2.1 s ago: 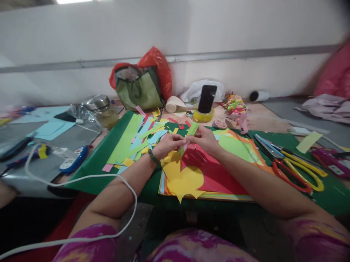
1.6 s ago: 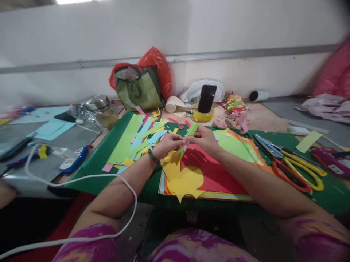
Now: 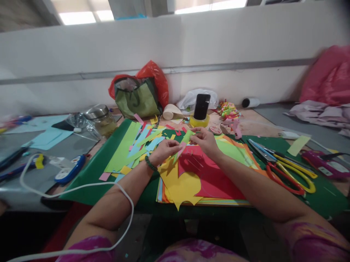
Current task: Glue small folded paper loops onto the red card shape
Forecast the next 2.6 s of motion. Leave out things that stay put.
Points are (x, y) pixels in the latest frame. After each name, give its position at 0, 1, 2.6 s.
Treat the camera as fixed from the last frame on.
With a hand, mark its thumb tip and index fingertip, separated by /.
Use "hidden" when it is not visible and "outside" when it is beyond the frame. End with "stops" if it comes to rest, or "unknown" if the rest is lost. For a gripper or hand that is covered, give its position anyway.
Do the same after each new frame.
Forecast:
light green paper strip: (183, 143) (185, 141) (182, 153)
pink paper strip: (182, 148) (181, 149) (172, 149)
pink glue gun: (234, 125) (234, 125) (249, 113)
left hand: (185, 147)/(178, 152) (185, 147)/(178, 152) (176, 156)/(171, 156)
right hand: (189, 137)/(191, 131) (190, 135)/(192, 134) (244, 112)/(243, 120)

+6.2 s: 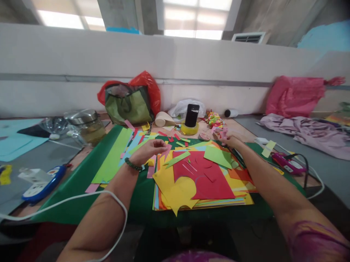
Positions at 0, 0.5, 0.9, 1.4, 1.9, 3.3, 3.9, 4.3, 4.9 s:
light green paper strip: (178, 158) (178, 158) (178, 159) (178, 158) (182, 147) (180, 157) (182, 155) (180, 156) (180, 152)
pink paper strip: (167, 150) (168, 152) (169, 154) (170, 155) (171, 151) (176, 155) (175, 155) (174, 157) (176, 152)
left hand: (171, 149)/(166, 150) (171, 151)/(166, 151) (172, 153)/(168, 154) (173, 154)/(169, 154) (174, 150)/(169, 150) (180, 156)/(173, 156) (181, 157)/(173, 157) (180, 152)/(172, 156) (176, 160)/(169, 156)
right hand: (218, 139)/(222, 143) (206, 153)/(208, 154) (185, 161)/(185, 156) (185, 159)/(186, 156) (184, 150)/(184, 149) (181, 153)/(180, 155) (180, 153)/(180, 155) (181, 152)/(180, 154) (179, 147)/(179, 145)

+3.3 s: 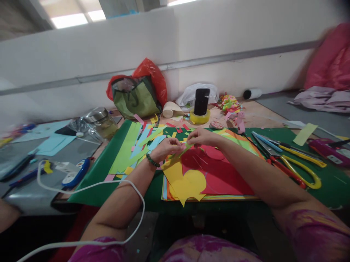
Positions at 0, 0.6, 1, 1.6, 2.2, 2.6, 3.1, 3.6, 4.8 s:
light green paper strip: (183, 150) (184, 148) (183, 149) (183, 144) (185, 140) (185, 140) (185, 139) (184, 142) (180, 145)
left hand: (187, 148)/(179, 148) (188, 149)/(180, 149) (187, 144)/(178, 148) (182, 153)/(175, 149) (180, 151)/(181, 145) (179, 149)/(181, 143) (176, 151)/(181, 138) (179, 140)/(179, 145) (180, 149)/(180, 149)
right hand: (188, 144)/(187, 146) (186, 144)/(187, 146) (188, 144)/(187, 146) (186, 139)/(186, 136) (183, 140)/(186, 130) (185, 141)/(186, 130) (185, 139)/(186, 129) (184, 142)/(185, 132) (182, 139)/(184, 131)

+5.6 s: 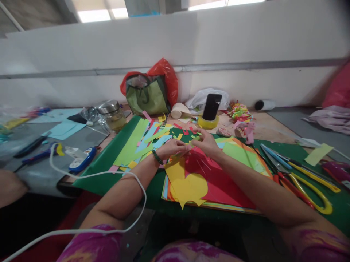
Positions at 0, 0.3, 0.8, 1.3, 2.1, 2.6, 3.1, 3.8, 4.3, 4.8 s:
light green paper strip: (189, 148) (189, 148) (188, 147) (183, 146) (182, 141) (182, 144) (183, 143) (183, 152) (176, 144) (173, 143)
pink paper strip: (188, 149) (188, 150) (187, 150) (182, 150) (180, 145) (180, 147) (181, 147) (184, 152) (177, 140) (173, 137)
red-handled scissors: (284, 179) (284, 179) (284, 179) (284, 179) hidden hidden (237, 178) (231, 174) (288, 182) (288, 184)
left hand: (190, 150)/(187, 153) (186, 151)/(188, 154) (190, 149)/(187, 150) (190, 146)/(187, 147) (188, 142)/(185, 142) (188, 142)/(184, 143) (188, 143)/(186, 145) (192, 149)/(190, 150) (180, 132)/(179, 134) (177, 131)/(177, 130)

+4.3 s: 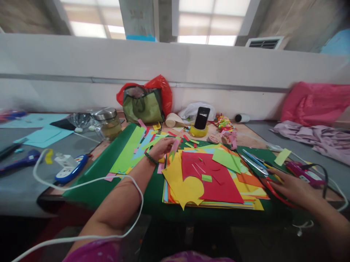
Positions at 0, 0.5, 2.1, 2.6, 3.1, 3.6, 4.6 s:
light green paper strip: (174, 150) (171, 149) (169, 145) (185, 146) (180, 140) (181, 139) hidden
pink paper strip: (175, 146) (172, 144) (171, 141) (187, 148) (180, 135) (182, 140) hidden
small green paper offcut: (207, 178) (207, 178) (230, 224) (233, 222) stops
left hand: (178, 139)/(177, 141) (175, 138)/(175, 138) (173, 141)/(172, 133) (188, 156)/(187, 141) (148, 128)/(148, 126) (164, 139)/(164, 138) (136, 123)/(139, 124)
right hand: (268, 176)/(264, 171) (264, 171)/(258, 169) (254, 238)/(241, 239) (189, 151)/(186, 142) (183, 138)/(184, 135) (188, 137)/(188, 134) (188, 132)/(187, 134)

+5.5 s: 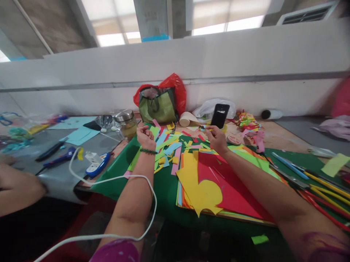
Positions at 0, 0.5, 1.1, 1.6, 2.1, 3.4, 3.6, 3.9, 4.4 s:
left hand: (138, 125)/(146, 128) (147, 126)/(151, 127) (153, 126)/(156, 127) (153, 124)/(158, 127) (156, 128)/(159, 129) (152, 127)/(152, 127) (147, 127)/(147, 127) (141, 126)/(141, 127) (167, 136)/(167, 136)
right hand: (206, 131)/(205, 130) (200, 138)/(197, 138) (199, 142)/(198, 146) (201, 142)/(199, 146) (201, 139)/(197, 140) (205, 136)/(201, 134) (204, 137)/(200, 135) (203, 138)/(198, 136) (203, 138)/(198, 137)

